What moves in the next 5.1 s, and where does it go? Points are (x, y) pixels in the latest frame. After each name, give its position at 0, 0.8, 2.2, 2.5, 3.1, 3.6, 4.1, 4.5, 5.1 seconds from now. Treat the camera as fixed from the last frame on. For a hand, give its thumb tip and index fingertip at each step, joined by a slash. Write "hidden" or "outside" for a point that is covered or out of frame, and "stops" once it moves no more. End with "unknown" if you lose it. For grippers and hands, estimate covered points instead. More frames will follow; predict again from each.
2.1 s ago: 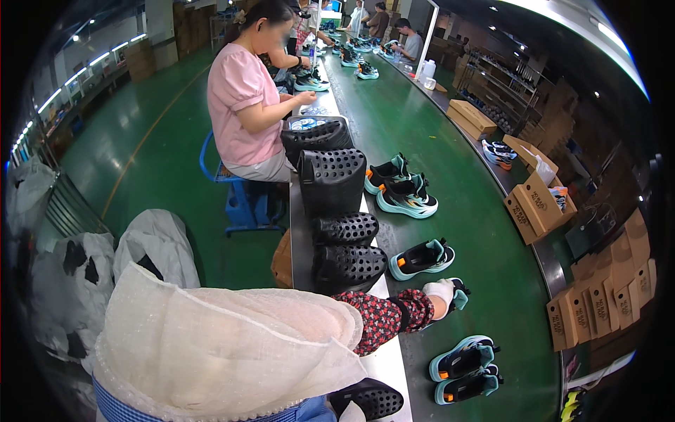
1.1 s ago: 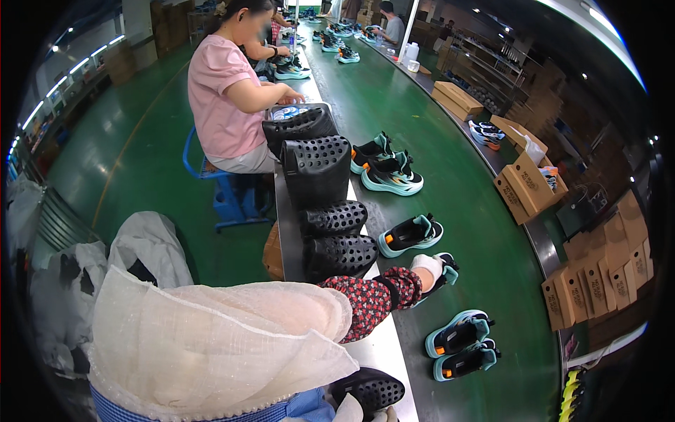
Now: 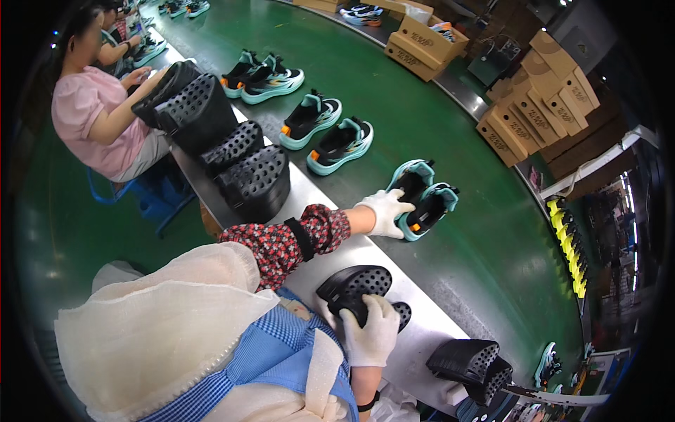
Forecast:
black and teal sneaker: (409, 184) (404, 218) (392, 203) (395, 202) (391, 196) (385, 195) (387, 194) (390, 188) (350, 159)
black and teal sneaker: (430, 210) (430, 210) (430, 210) (430, 210) (430, 210) (430, 210) (430, 210) (430, 210) (415, 191)
black perforated shoe insert: (356, 308) (414, 291) (409, 226) hidden hidden hidden hidden hidden hidden
left hand: (400, 232)/(409, 205) (449, 244)/(442, 256) (394, 252)/(394, 243) (389, 257)/(389, 246) (379, 247)/(382, 240) (379, 247)/(382, 237) (388, 233)/(383, 220) (397, 219)/(389, 200) (401, 220)/(400, 213)
right hand: (345, 313)/(365, 298) (394, 323)/(422, 304) (418, 229)/(428, 236) (403, 209)/(411, 217) (393, 207)/(397, 211) (388, 203)/(396, 208) (389, 318)/(408, 306) (368, 347)/(390, 337) (363, 342)/(383, 335)

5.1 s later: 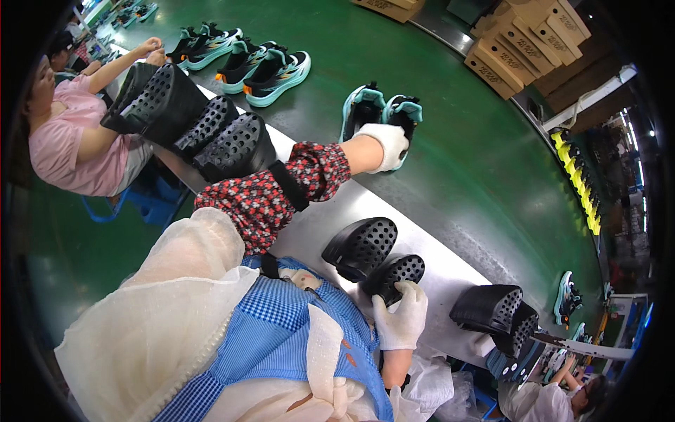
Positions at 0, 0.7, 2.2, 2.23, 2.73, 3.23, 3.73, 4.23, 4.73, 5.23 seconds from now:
black and teal sneaker: (401, 124) (401, 155) (382, 128) (382, 128) (378, 138) (376, 138) (369, 132) (363, 129) (355, 128) (344, 115)
black perforated shoe insert: (394, 277) (397, 277) (399, 185) (403, 185) (400, 173) (387, 143) hidden hidden hidden hidden
left hand: (393, 159)/(391, 152) (391, 192)/(383, 184) (396, 196)/(412, 176) (396, 196)/(411, 178) (387, 185)/(386, 180) (384, 192)/(383, 186) (379, 192)/(379, 185) (373, 191)/(373, 184) (366, 186)/(365, 180) (351, 148)/(346, 142)
right hand: (378, 298)/(398, 286) (375, 296)/(394, 286) (398, 220)/(420, 226) (400, 218)/(422, 224) (406, 184)/(418, 194) (378, 152)/(395, 158) (373, 146)/(380, 150) (365, 145)/(376, 150) (362, 137)/(371, 142) (445, 216)/(447, 222)

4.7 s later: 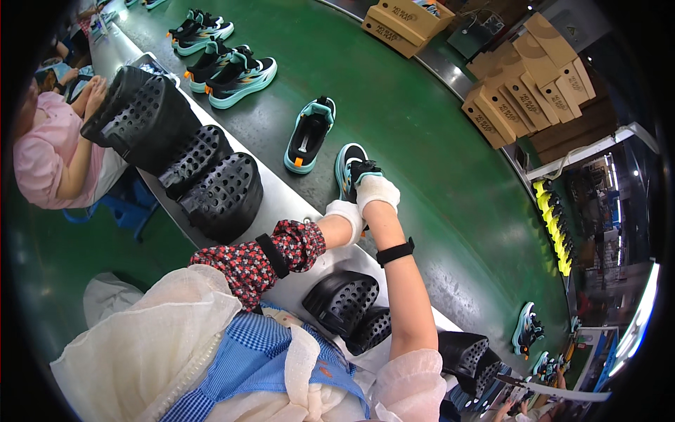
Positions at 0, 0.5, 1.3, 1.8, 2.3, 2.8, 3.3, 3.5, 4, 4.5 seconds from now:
left hand: (354, 233)/(353, 225) (345, 194)/(341, 186) (340, 232)/(343, 219) (332, 240)/(342, 220) (305, 259)/(321, 235) (270, 263)/(283, 247) stops
right hand: (358, 184)/(365, 188) (427, 272)/(428, 276) (413, 316)/(422, 311) (395, 341)/(405, 335) stops

